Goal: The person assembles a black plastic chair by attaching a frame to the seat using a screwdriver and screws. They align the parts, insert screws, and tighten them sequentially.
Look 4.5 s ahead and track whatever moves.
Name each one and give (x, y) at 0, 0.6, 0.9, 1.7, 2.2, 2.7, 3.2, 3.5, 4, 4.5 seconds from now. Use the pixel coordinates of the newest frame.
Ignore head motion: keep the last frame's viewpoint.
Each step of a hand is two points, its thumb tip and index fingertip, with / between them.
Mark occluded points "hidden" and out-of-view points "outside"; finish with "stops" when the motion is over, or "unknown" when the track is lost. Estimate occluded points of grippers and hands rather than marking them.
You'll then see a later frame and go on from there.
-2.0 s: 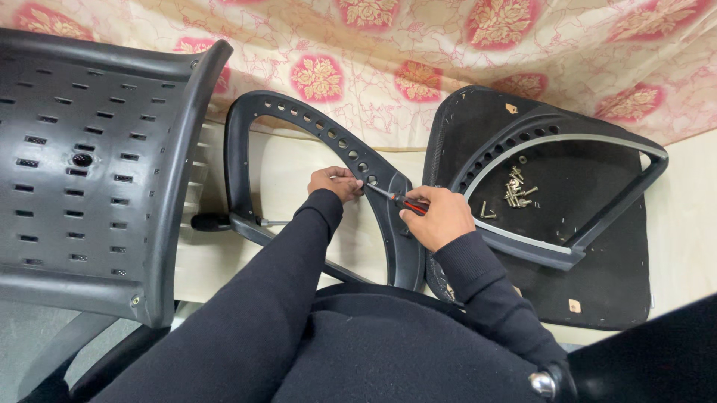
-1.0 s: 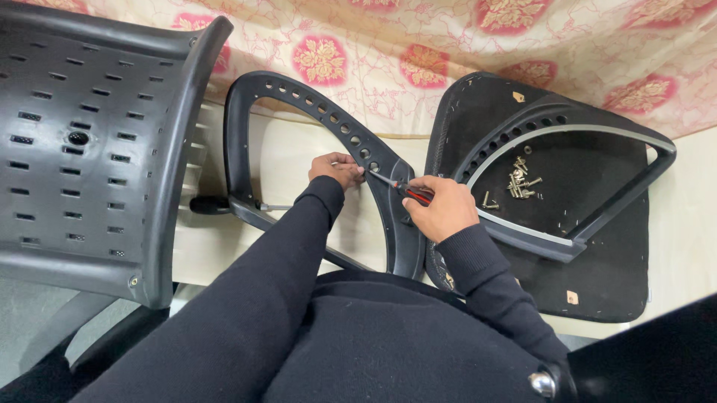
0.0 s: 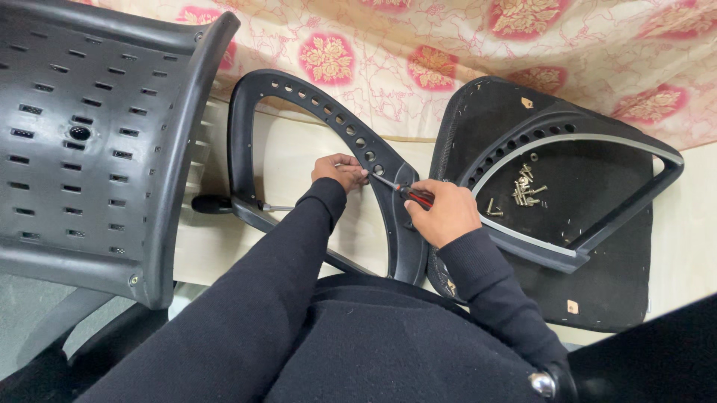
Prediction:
red and black screwdriver: (404, 190) (395, 189) (396, 188) (398, 177) (394, 183) (399, 183) (399, 172) (401, 183) stops
right hand: (409, 202)/(413, 187) (398, 198)/(411, 183) (405, 205)/(418, 177) (397, 185)/(412, 151) (391, 194)/(402, 183) (402, 199)/(417, 165) (411, 180)/(428, 172) (411, 185)/(435, 197) (407, 193)/(424, 188) (412, 198)/(422, 164)

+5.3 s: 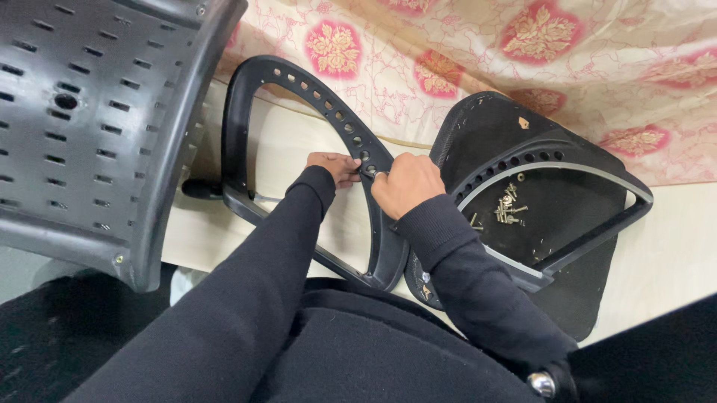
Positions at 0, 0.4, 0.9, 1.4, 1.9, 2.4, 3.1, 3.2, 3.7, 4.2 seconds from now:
red and black screwdriver: (379, 176) (382, 170) (373, 180) (367, 179) (361, 170) (360, 173) (359, 172) (358, 175) (354, 165) (350, 166)
black armrest frame with holes: (351, 129) (345, 133) (341, 134) (342, 133) (341, 130) (340, 130) (340, 129) (341, 127) (333, 121) (333, 121)
left hand: (358, 161)/(356, 163) (351, 163)/(350, 166) (347, 158)/(343, 165) (346, 157)/(344, 165) (345, 155)/(343, 163) (344, 155)/(341, 164) (344, 154)/(342, 163) (345, 154)/(342, 166) (322, 185)/(308, 143) (304, 201)/(300, 138)
right hand: (384, 176)/(400, 181) (381, 171)/(398, 179) (372, 194)/(394, 178) (368, 193)/(376, 186) (363, 171)/(368, 194) (359, 189)/(371, 186) (355, 181)/(375, 170) (362, 189)/(378, 173) (357, 171)/(368, 174) (360, 171)/(371, 173)

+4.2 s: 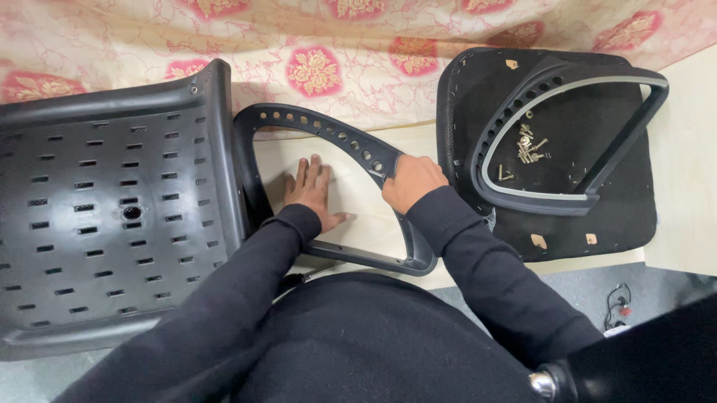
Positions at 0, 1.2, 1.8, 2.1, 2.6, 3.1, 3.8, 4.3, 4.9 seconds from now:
red and black screwdriver: (383, 178) (391, 181) (382, 177) (385, 177) (381, 173) (379, 172) (381, 175) (374, 169) (370, 172)
left hand: (350, 219)/(325, 165) (340, 221)/(313, 207) (335, 220)/(310, 215) stops
right hand: (394, 180)/(403, 177) (392, 188)/(401, 184) (381, 180)/(398, 179) (382, 180)/(398, 181) (382, 179)/(395, 173) (381, 172)/(402, 172) (386, 183)/(398, 177) (387, 161)/(403, 158) (385, 161)/(396, 173)

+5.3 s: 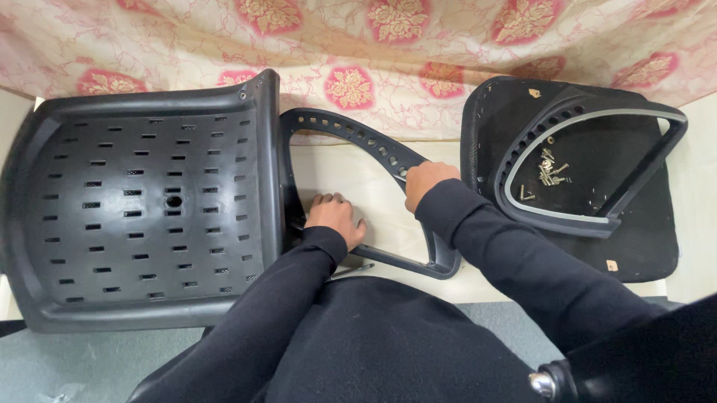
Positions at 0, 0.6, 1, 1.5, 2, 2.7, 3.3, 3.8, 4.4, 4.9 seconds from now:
red and black screwdriver: (404, 176) (403, 180) (413, 184) (417, 189) (417, 181) (419, 186) (412, 197) (455, 177) (537, 171) (573, 206)
right hand: (417, 196)/(419, 192) (410, 187)/(421, 181) (415, 186)/(423, 201) (411, 205)/(427, 192) (422, 182)/(431, 182) (423, 188)/(432, 202) (417, 216)/(421, 219) (438, 199)/(452, 210) (523, 172)/(526, 179) (568, 216)/(567, 217)

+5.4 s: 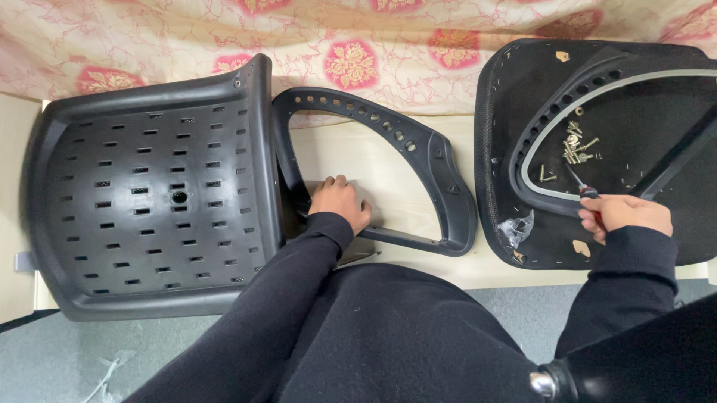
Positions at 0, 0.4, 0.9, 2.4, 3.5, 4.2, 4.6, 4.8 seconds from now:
red and black screwdriver: (586, 190) (588, 193) (582, 199) (450, 163) (379, 137) stops
left hand: (364, 203)/(344, 201) (364, 203)/(344, 200) (362, 204)/(344, 201) (357, 206)/(341, 203) (357, 209)/(340, 203) (359, 209)/(342, 203) (352, 181)/(343, 181) (355, 141)/(356, 145)
right hand: (590, 200)/(591, 201) (597, 201)/(597, 210) (587, 204)/(590, 213) (457, 178)/(460, 170) (383, 149)/(389, 138) stops

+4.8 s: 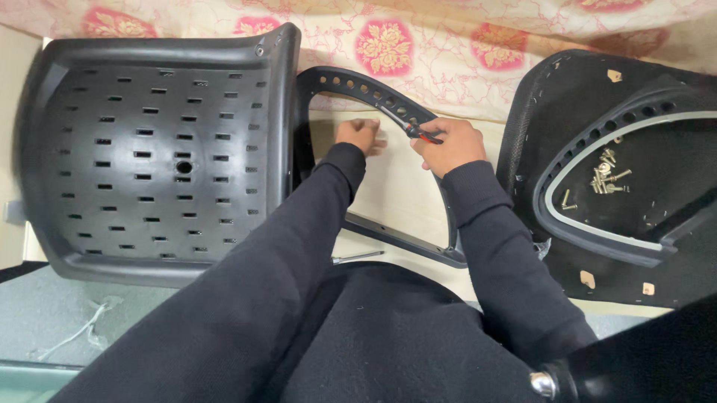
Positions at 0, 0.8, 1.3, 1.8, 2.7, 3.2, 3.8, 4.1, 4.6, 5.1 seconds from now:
red and black screwdriver: (413, 131) (417, 132) (418, 132) (420, 131) (412, 130) (399, 135) (393, 137) (382, 141) (394, 133) (385, 128)
black armrest frame with holes: (385, 98) (401, 104) (401, 104) (398, 102) (397, 102) (399, 102) (397, 103) stops
left hand: (378, 120)/(378, 124) (378, 111)/(383, 115) (377, 110)/(381, 112) (372, 105)/(377, 108) (374, 107)/(378, 108) (376, 106)/(377, 107) (371, 99)/(372, 100) (368, 103)/(368, 107) (367, 99)/(368, 100) (368, 98)/(367, 97)
right hand: (414, 143)/(420, 131) (418, 145)/(423, 135) (419, 146)/(426, 135) (420, 144)/(429, 129) (412, 142)/(419, 130) (397, 139)/(407, 141) (393, 144)/(410, 143) (388, 141)/(384, 146) (398, 144)/(408, 137) (384, 131)/(392, 133)

